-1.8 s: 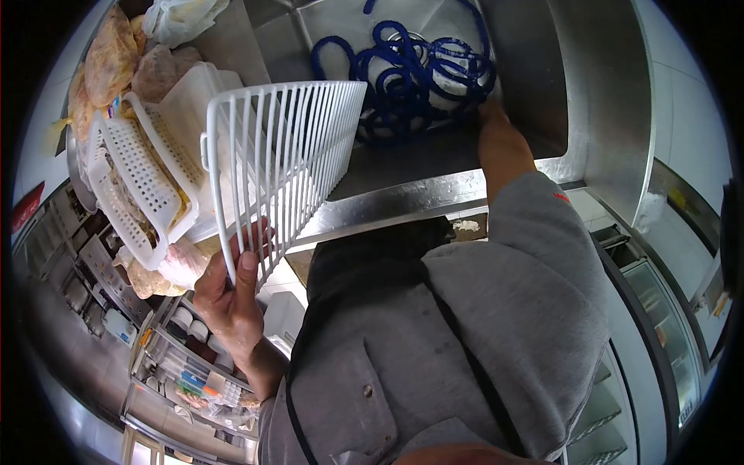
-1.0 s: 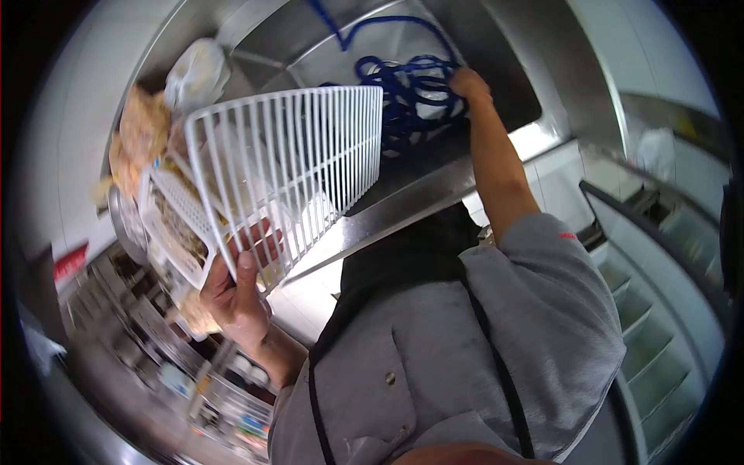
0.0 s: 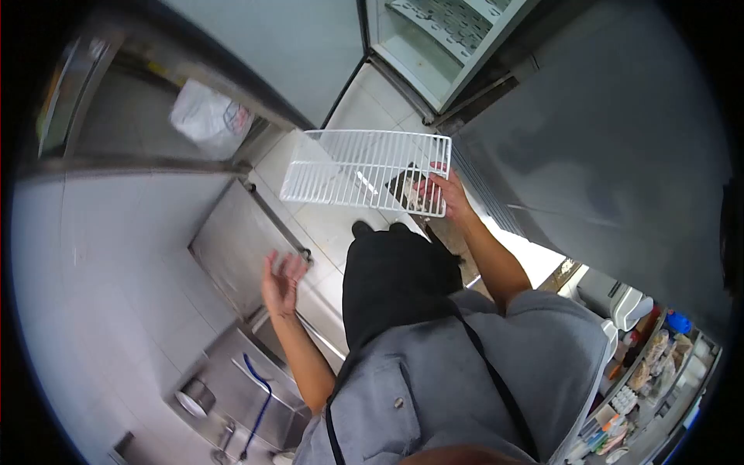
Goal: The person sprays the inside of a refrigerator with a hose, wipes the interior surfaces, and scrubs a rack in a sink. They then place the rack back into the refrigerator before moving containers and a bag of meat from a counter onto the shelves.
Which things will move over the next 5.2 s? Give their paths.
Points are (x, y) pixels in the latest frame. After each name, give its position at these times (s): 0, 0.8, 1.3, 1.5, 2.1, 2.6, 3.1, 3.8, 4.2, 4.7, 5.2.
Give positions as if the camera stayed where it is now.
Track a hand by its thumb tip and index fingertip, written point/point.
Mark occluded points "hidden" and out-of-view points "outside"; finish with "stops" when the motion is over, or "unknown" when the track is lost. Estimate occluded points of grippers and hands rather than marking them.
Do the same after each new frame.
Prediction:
white wire rack: (370, 172) (407, 47) (412, 51) (417, 57) (415, 56) hidden hidden hidden hidden hidden hidden
left hand: (268, 258)/(278, 252) (308, 189)/(311, 199) (307, 195)/(309, 204) (306, 199)/(310, 205) (313, 199)/(315, 208) (365, 292)/(369, 301) (407, 343)/(416, 339) (467, 394)/(467, 384) (497, 359)/(493, 349) (463, 441)/(461, 436) outside/(409, 462)
right hand: (426, 174)/(424, 165) (435, 58)/(443, 59) (446, 61)/(446, 61) (457, 67)/(458, 67) (444, 72)/(450, 68) (405, 158)/(404, 151) (375, 164)/(366, 160) (368, 406)/(365, 405) (417, 423)/(416, 422) (360, 460)/(361, 456) outside

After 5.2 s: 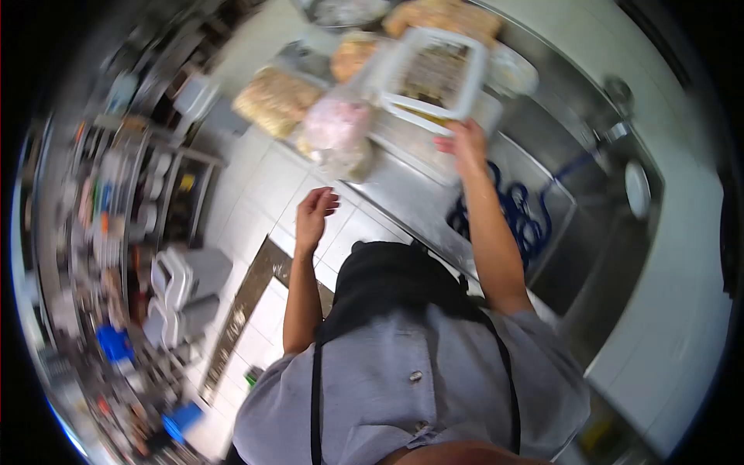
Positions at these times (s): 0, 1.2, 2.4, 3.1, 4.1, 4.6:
stacked white plastic baskets of food: (434, 77) (212, 140) (86, 293) (85, 289) hidden hidden
left hand: (326, 192)/(332, 190) (182, 250)/(188, 249) (167, 340)/(171, 337) (150, 322)/(154, 321) (157, 194)/(160, 195) (195, 155)/(201, 157)
right hand: (448, 121)/(450, 123) (236, 157)/(243, 139) (91, 281)/(91, 279) (94, 284)/(93, 281) (193, 198)/(199, 195) (245, 262)/(251, 263)

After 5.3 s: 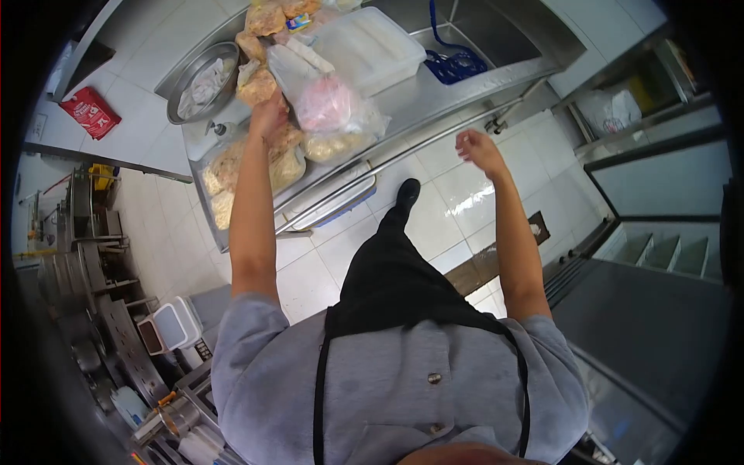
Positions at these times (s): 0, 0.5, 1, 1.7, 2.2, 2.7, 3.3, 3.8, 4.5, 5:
large clear lidded container: (355, 52) (354, 50) (409, 43) (548, 88) (628, 191) (646, 224) (650, 250) (649, 255) (659, 249) (657, 252)
clear bag of white rolls: (300, 58) (314, 44) (368, 29) (524, 42) (631, 157) (659, 211) (661, 242) (662, 243) (662, 224) (661, 253)
left hand: (280, 88)/(282, 98) (308, 55)/(305, 73) (363, 41)/(349, 54) (513, 49)/(500, 37) (626, 156)/(618, 144) (661, 212)/(653, 200) (664, 249)/(660, 238) (658, 262)/(661, 262) (656, 217)/(657, 216) (656, 254)/(657, 255)
right hand: (461, 141)/(457, 144) (403, 28)/(408, 39) (451, 32)/(442, 33) (585, 112)/(583, 103) (636, 226)/(634, 226) (641, 244)/(638, 251) (647, 262)/(642, 269) (648, 260)/(641, 267) (659, 269)/(658, 268) (659, 273)/(658, 272)

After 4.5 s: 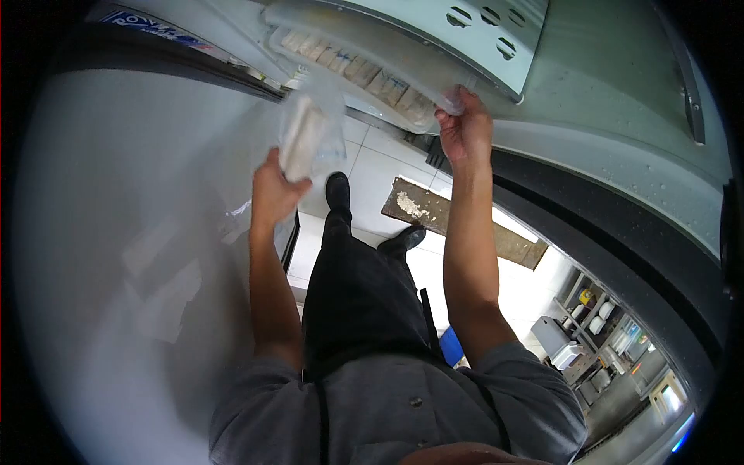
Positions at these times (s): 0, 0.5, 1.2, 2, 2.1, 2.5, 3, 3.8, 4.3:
large clear lidded container: (366, 70) (380, 73) (360, 62) (367, 53) (366, 49) (383, 8) outside hidden hidden
clear bag of white rolls: (307, 137) (354, 33) hidden hidden hidden hidden hidden hidden hidden
left hand: (311, 168)/(288, 148) (364, 49)/(347, 28) (327, 53)/(325, 71) (332, 44)/(334, 60) (331, 37)/(335, 52) (339, 47)/(339, 50) (320, 175)/(325, 175) (508, 313)/(503, 302) (496, 269)/(491, 259)
right hand: (463, 90)/(456, 89) (473, 83)/(467, 81) (440, 101)/(449, 94) (433, 88)/(442, 82) (430, 86)/(433, 81) (439, 26)/(442, 22) (435, 4)/(437, 1) (508, 354)/(511, 352) (484, 377)/(480, 374)

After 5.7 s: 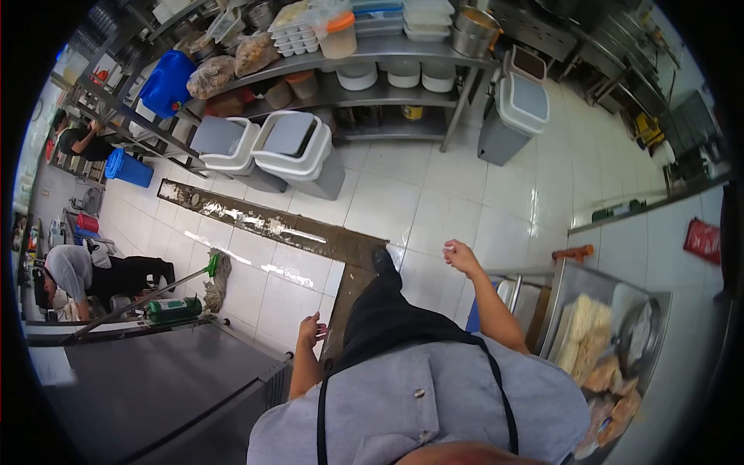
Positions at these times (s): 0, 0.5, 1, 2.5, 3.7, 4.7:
stack of clear lidded containers: (428, 19) (428, 19) (428, 19) (437, 61) (322, 445) outside
left hand: (318, 311)/(319, 315) (320, 153)/(321, 160) (371, 75)/(371, 81) (402, 37)/(416, 45) outside outside
right hand: (444, 250)/(445, 246) (438, 143)/(437, 144) (439, 34)/(440, 40) (468, 79)/(458, 81) (320, 410)/(319, 410) outside

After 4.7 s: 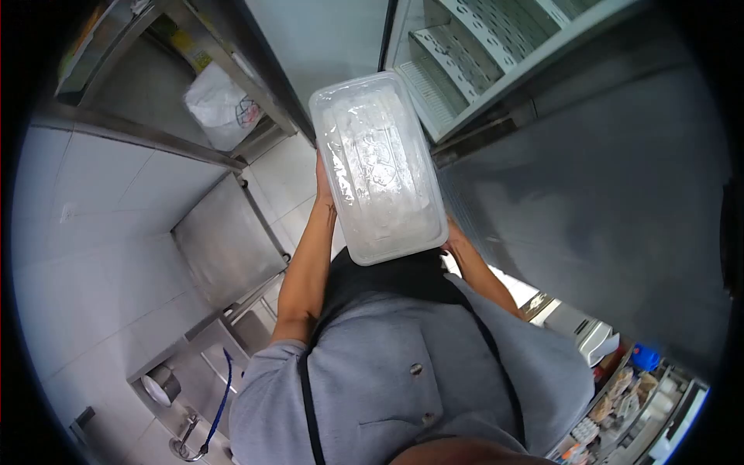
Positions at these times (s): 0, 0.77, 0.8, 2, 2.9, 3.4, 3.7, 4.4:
stack of clear lidded containers: (377, 166) (418, 89) (419, 89) outside hidden hidden hidden hidden
left hand: (318, 144)/(351, 137) (388, 72)/(402, 77) (388, 73)/(403, 79) unknown
right hand: (420, 211)/(410, 203) (458, 139)/(472, 110) (457, 138)/(473, 109) (449, 20)/(471, 7) unknown

